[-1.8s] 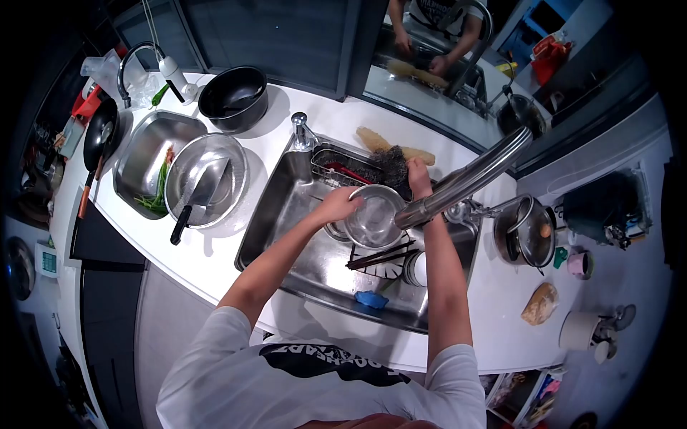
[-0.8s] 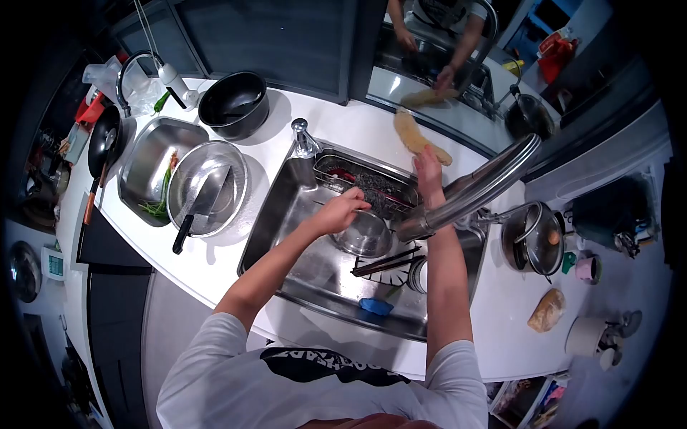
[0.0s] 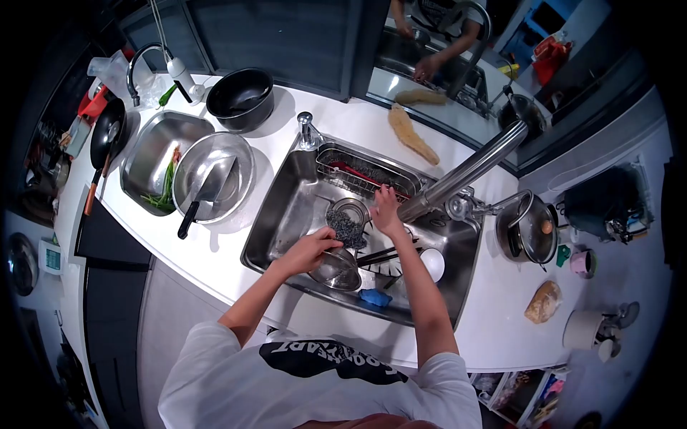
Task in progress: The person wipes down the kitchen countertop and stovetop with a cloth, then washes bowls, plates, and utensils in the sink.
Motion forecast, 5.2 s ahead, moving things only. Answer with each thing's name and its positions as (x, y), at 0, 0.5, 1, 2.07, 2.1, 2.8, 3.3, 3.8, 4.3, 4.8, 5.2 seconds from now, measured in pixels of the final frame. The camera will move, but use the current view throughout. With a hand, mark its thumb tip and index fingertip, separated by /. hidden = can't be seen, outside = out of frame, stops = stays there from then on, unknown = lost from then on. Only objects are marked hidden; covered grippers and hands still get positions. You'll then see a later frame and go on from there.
small steel bowl: (334, 268) (343, 277) (360, 240) (367, 247) (366, 246) (356, 247) (361, 239) (364, 223) (361, 239) (348, 250) (357, 220)
steel wool scrubber: (346, 227) (349, 244) (372, 232) (374, 238) (374, 236) (368, 234) (368, 233) (353, 240) (366, 231) (357, 238) (353, 242)
left hand: (322, 255)/(341, 245) (335, 257)/(350, 251) (345, 235)/(347, 227) (343, 251)/(347, 227) (343, 249)/(348, 226) (339, 242)/(352, 220) (340, 235)/(355, 215) (342, 237)/(339, 211) (340, 233)/(356, 211) (333, 243)/(352, 223) (333, 233)/(335, 207)
right hand: (371, 208)/(379, 191) (354, 248)/(346, 241) (367, 235)/(384, 225) (382, 247)/(379, 232) (383, 245)/(379, 230) (377, 242)/(372, 230) (378, 239)/(374, 227) (349, 241)/(353, 236) (378, 238)/(376, 225) (371, 242)/(366, 231) (349, 240)/(355, 237)

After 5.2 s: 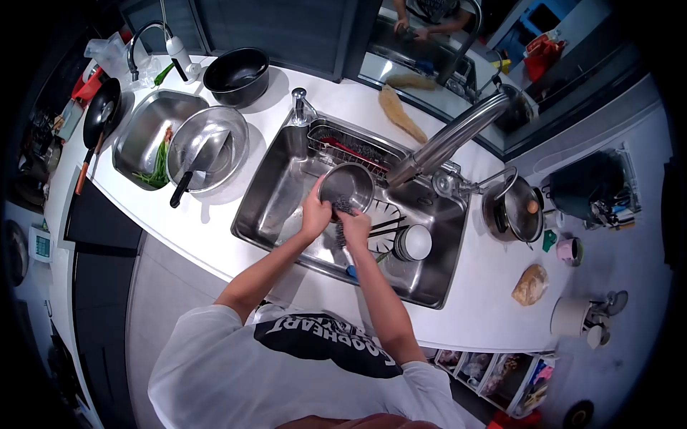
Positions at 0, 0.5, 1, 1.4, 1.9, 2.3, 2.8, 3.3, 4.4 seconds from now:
small steel bowl: (347, 190) (343, 214) (350, 209) (351, 213) (349, 211) (354, 214) (355, 221) (323, 207) (338, 212)
steel wool scrubber: (342, 213) (352, 205) (335, 226) (336, 225) (349, 219) (349, 207) (343, 223) (371, 156) (377, 151)
blue cloth: (352, 270) (352, 270) (352, 270) (352, 270) (352, 270) (352, 270) (352, 270) (352, 270) (363, 212)
left hand: (323, 203)/(326, 177) (322, 211)/(339, 190) (332, 199)/(333, 196) (334, 203)/(338, 204) (334, 200)/(337, 197) (340, 201)/(342, 196) (339, 207)/(339, 202) (302, 207)/(307, 193) (326, 205)/(328, 199)
right hand: (338, 211)/(344, 209) (361, 213)/(358, 198) (344, 223)/(337, 220) (344, 219)/(340, 216) (358, 216)/(355, 215) (361, 205)/(359, 202) (347, 222)/(341, 216) (376, 163)/(375, 146) (369, 223)/(365, 215)

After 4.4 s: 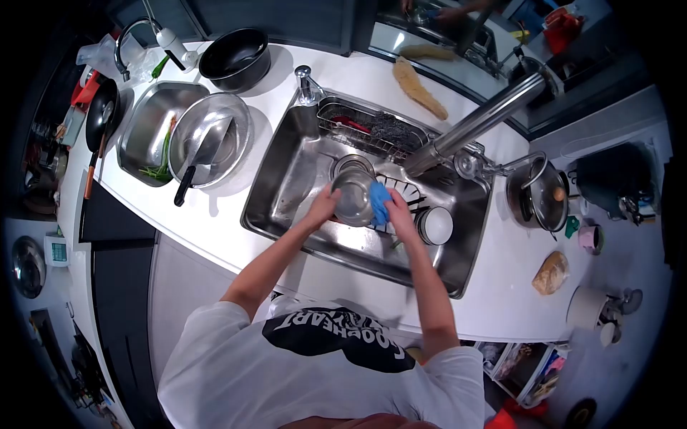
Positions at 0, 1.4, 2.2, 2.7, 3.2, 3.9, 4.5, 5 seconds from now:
small steel bowl: (353, 197) (359, 203) (366, 202) (377, 206) (383, 193) (385, 197) stops
blue cloth: (379, 202) (398, 204) (387, 202) (416, 205) (396, 235) (409, 230) (422, 225) (364, 185)
left hand: (340, 191)/(342, 183) (340, 202)/(339, 203) (363, 203)/(371, 201) (381, 212)/(368, 215) (365, 190)/(359, 192) (363, 197)/(359, 192) (385, 188)/(386, 191) (353, 166)/(354, 171)
right hand: (386, 208)/(382, 199) (398, 212)/(398, 203) (382, 203)/(371, 199) (416, 198)/(406, 199) (393, 236)/(392, 239) (477, 179)/(487, 158) (421, 221)/(418, 217) (373, 181)/(370, 179)

